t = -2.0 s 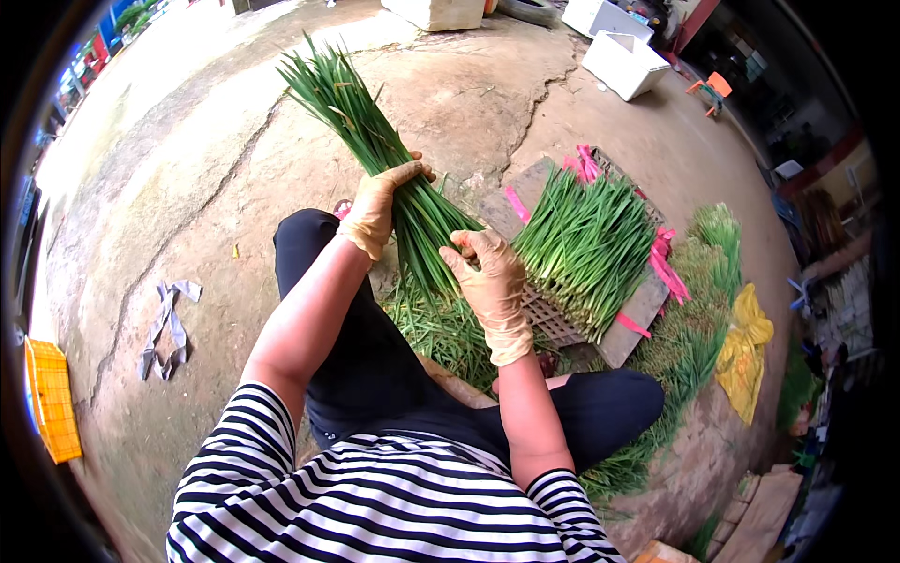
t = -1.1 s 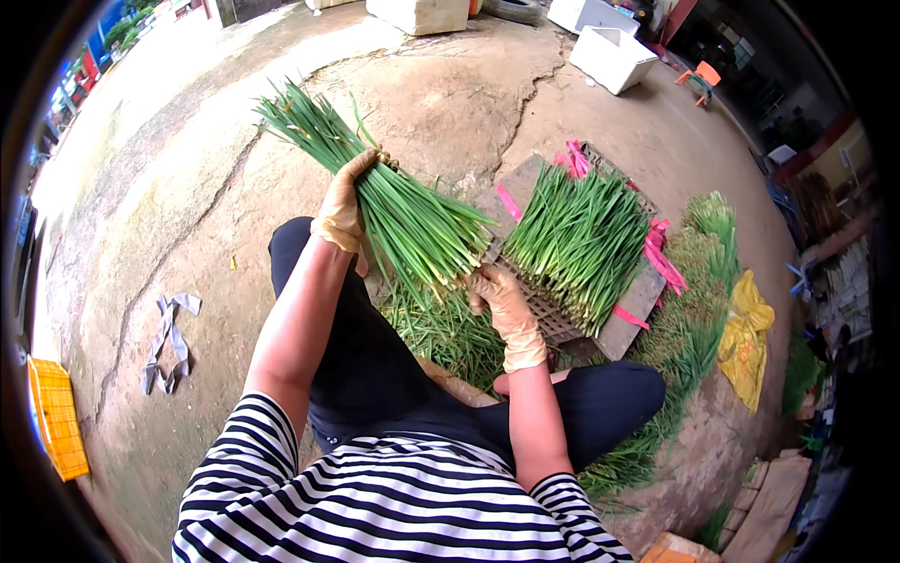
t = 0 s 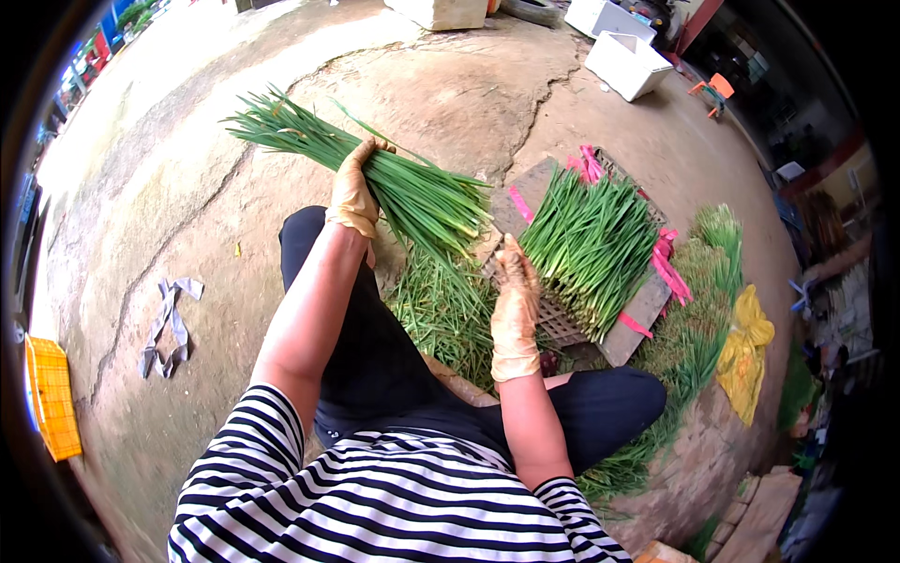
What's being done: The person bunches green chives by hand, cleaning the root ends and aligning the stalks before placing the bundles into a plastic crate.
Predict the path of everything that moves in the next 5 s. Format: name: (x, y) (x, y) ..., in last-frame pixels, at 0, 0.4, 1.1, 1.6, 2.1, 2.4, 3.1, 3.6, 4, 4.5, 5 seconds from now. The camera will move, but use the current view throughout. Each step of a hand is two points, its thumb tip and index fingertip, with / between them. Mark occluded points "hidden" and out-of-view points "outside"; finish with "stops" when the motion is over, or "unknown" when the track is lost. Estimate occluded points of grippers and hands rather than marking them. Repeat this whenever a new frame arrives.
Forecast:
bunch of green chives: (373, 170) (376, 166) (355, 169) (446, 196) (434, 190) (437, 195) (412, 185) (429, 196) (413, 181) (405, 178) (409, 185)
left hand: (371, 136)/(382, 144) (371, 136)/(382, 142) (356, 137)/(364, 143) (473, 195)/(474, 198) (456, 177)/(462, 172) (462, 189)/(468, 179) (427, 163)/(432, 159) (448, 186)/(456, 181) (433, 165)/(435, 163) (421, 155)/(427, 162) (425, 163)/(433, 171)
right hand: (512, 253)/(506, 240) (490, 293)/(485, 295) (570, 286)/(562, 289) (449, 269)/(454, 231) (521, 269)/(523, 256) (510, 245)/(503, 235) (480, 294)/(520, 240) (501, 272)/(487, 258) (479, 267)/(490, 278) (525, 251)/(522, 250) (497, 240)/(492, 239)

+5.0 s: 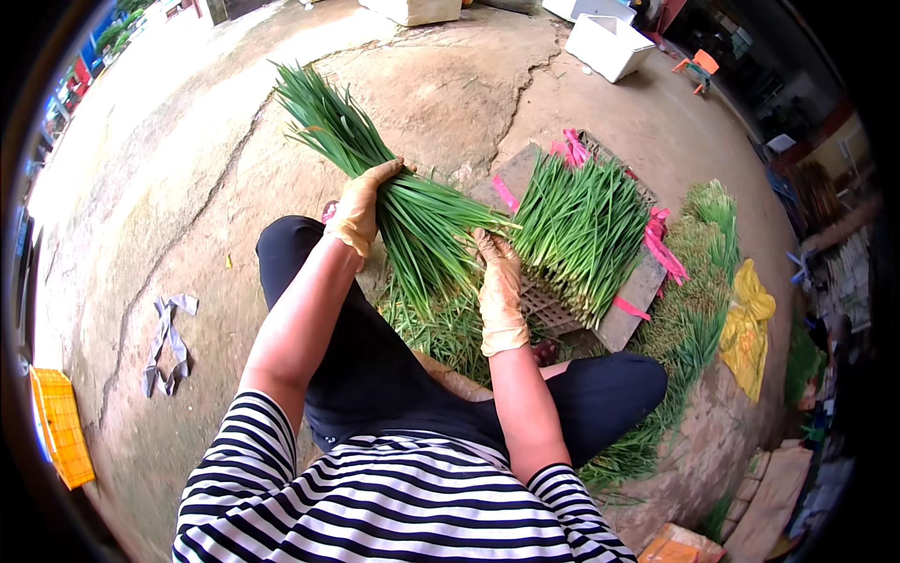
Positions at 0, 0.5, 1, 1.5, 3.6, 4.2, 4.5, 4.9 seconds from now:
bunch of green chives: (385, 184) (370, 179) (369, 182) (381, 190) (372, 179) (360, 180) (356, 178) (364, 180)
left hand: (400, 160)/(408, 168) (379, 153)/(391, 160) (379, 156)/(391, 163) (393, 163)/(404, 171) (385, 161)/(387, 160) (367, 156)/(377, 160) (364, 151)/(375, 156) (378, 155)/(388, 162)
right hand: (479, 232)/(475, 231) (507, 231)/(502, 224) (543, 242)/(529, 237) (468, 223)/(468, 222) (552, 254)/(534, 271) (502, 227)/(490, 234) (502, 255)/(502, 253) (485, 236)/(486, 228)

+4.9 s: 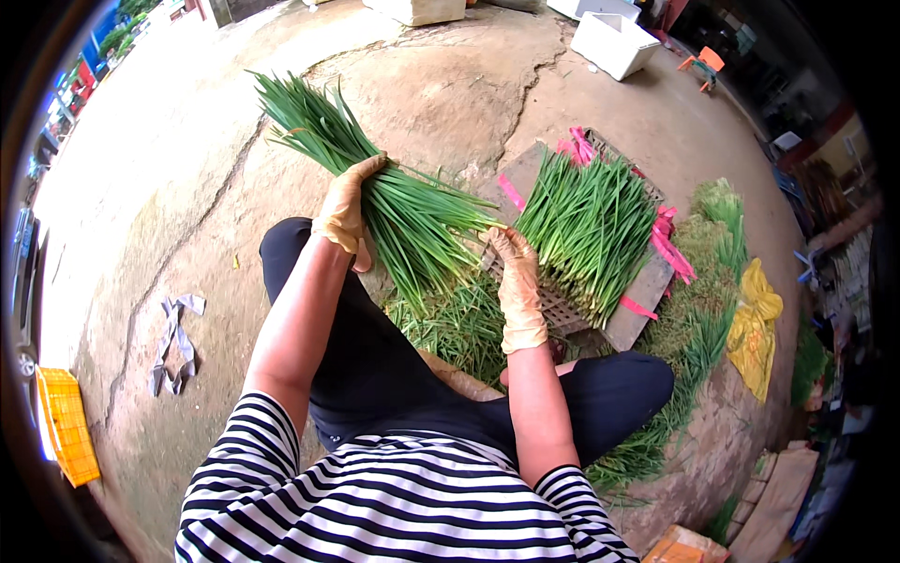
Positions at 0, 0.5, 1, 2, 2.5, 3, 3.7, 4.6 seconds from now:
bunch of green chives: (370, 180) (373, 180) (408, 185) (441, 196) (377, 175) (373, 173) (351, 170) (356, 172)
left hand: (383, 156)/(393, 163) (384, 156)/(393, 164) (423, 173)/(428, 179) (454, 186)/(471, 190) (385, 148)/(398, 156) (381, 153)/(387, 156) (342, 146)/(351, 147) (360, 150)/(363, 150)
right hand: (491, 235)/(492, 227) (538, 241)/(528, 246) (434, 263)/(500, 199) (458, 263)/(442, 247) (504, 248)/(502, 250) (455, 239)/(447, 237) (515, 245)/(502, 237) (435, 242)/(456, 238)

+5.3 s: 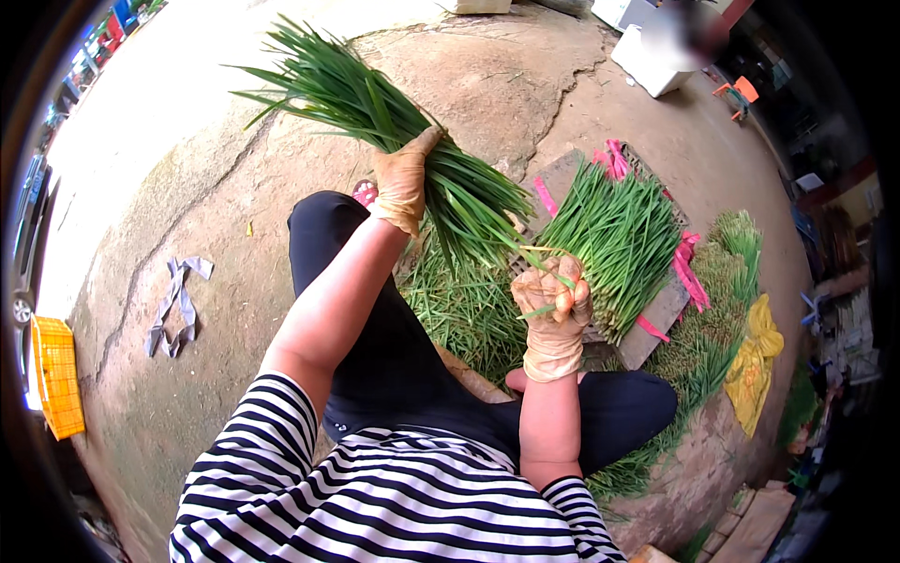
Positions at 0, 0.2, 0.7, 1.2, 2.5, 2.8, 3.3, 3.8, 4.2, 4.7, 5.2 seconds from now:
bunch of green chives: (416, 149) (447, 155) (397, 140) (389, 149) (391, 151) (393, 154) (382, 151) (391, 152) (376, 142) (390, 139) (370, 138)
left hand: (438, 130)/(428, 124) (480, 152)/(464, 140) (396, 112)/(395, 116) (375, 117)/(386, 118) (381, 121)/(387, 122) (385, 125)/(389, 124) (373, 120)/(379, 122) (383, 124)/(388, 123) (377, 119)/(372, 109) (414, 129)/(397, 106) (375, 114)/(362, 99)
right hand: (580, 284)/(560, 284) (591, 254)/(565, 265) (470, 295)/(486, 271) (496, 281)/(487, 279) (480, 251)/(469, 248) (485, 246)/(476, 245) (512, 226)/(523, 212) (545, 213)/(526, 213) (507, 282)/(518, 289) (405, 241)/(410, 278) (507, 333)/(502, 318)

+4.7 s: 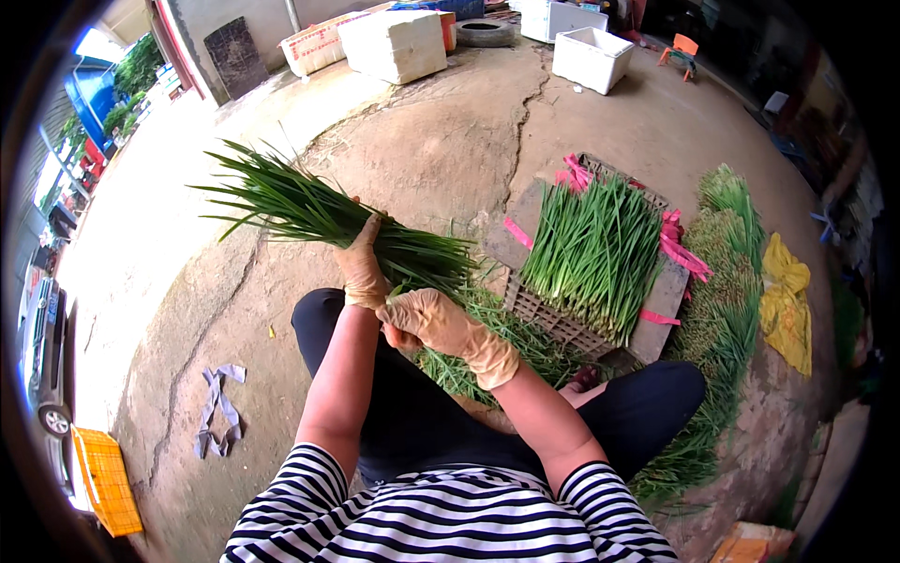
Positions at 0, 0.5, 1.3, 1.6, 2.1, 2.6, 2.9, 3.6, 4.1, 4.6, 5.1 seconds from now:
bunch of green chives: (360, 229) (345, 233) (365, 242) (357, 242) (358, 241) (353, 243) (344, 244) (349, 244) (346, 240) (336, 240) (356, 244)
left hand: (376, 216)/(358, 199) (342, 212)/(330, 201) (351, 217)/(359, 216) (338, 220)/(351, 215) (341, 216)/(351, 212) (330, 218)/(340, 213) (321, 222)/(332, 214) (328, 220)/(338, 213) (325, 220)/(327, 211) (315, 221)/(314, 208) (336, 221)/(337, 207)
right hand: (384, 312)/(400, 341) (493, 366)/(492, 355) (458, 297)/(457, 280) (428, 330)/(425, 314) (438, 291)/(435, 284) (526, 276)/(517, 277) (548, 264)/(531, 271) (474, 279)/(474, 272) (456, 273)/(460, 261) (510, 289)/(507, 282) (450, 282)/(450, 269)

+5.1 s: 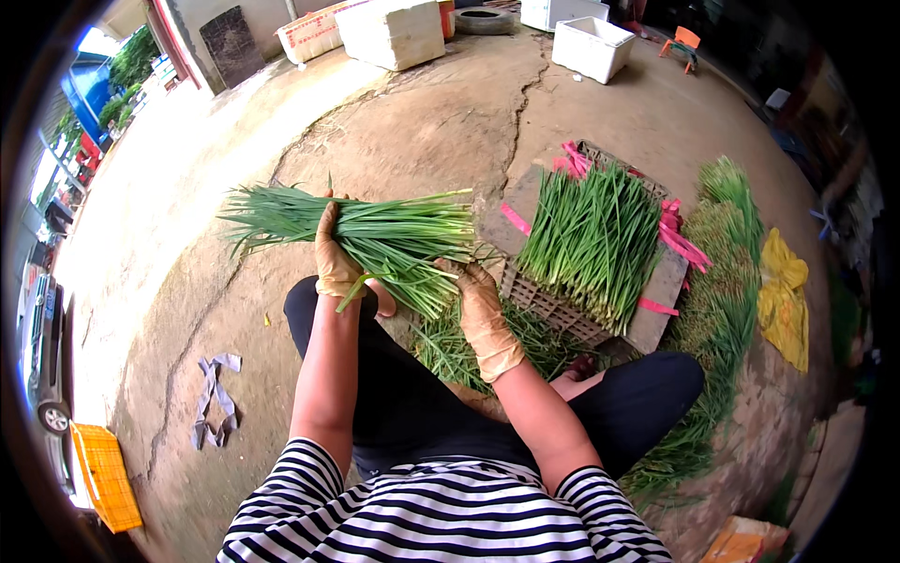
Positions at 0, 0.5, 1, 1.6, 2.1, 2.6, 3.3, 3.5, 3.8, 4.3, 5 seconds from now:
bunch of green chives: (352, 228) (352, 225) (340, 223) (358, 220) (380, 213) (361, 213) (392, 211) (409, 216) (383, 219) (404, 215) (384, 214)
loose chive stalks: hidden hidden hidden hidden hidden hidden (429, 267) (448, 216) (502, 254) (439, 267) (550, 246)
left hand: (332, 204)/(333, 191) (333, 201)/(331, 186) (323, 204)/(324, 190) (359, 200)/(355, 182) (404, 207)/(397, 183) (366, 198)/(359, 184) (423, 213)/(412, 192) (442, 221)/(431, 207) (406, 208)/(398, 201) (432, 217)/(422, 205) (409, 202)/(400, 195)
right hand: (447, 266)/(447, 254) (471, 262)/(472, 254) (509, 258)/(506, 237) (459, 296)/(453, 278) (447, 288)/(445, 276) (513, 335)/(520, 331) (422, 263)/(430, 264) (437, 220)/(438, 222) (499, 254)/(486, 245) (423, 252)/(432, 246) (594, 203)/(573, 205)

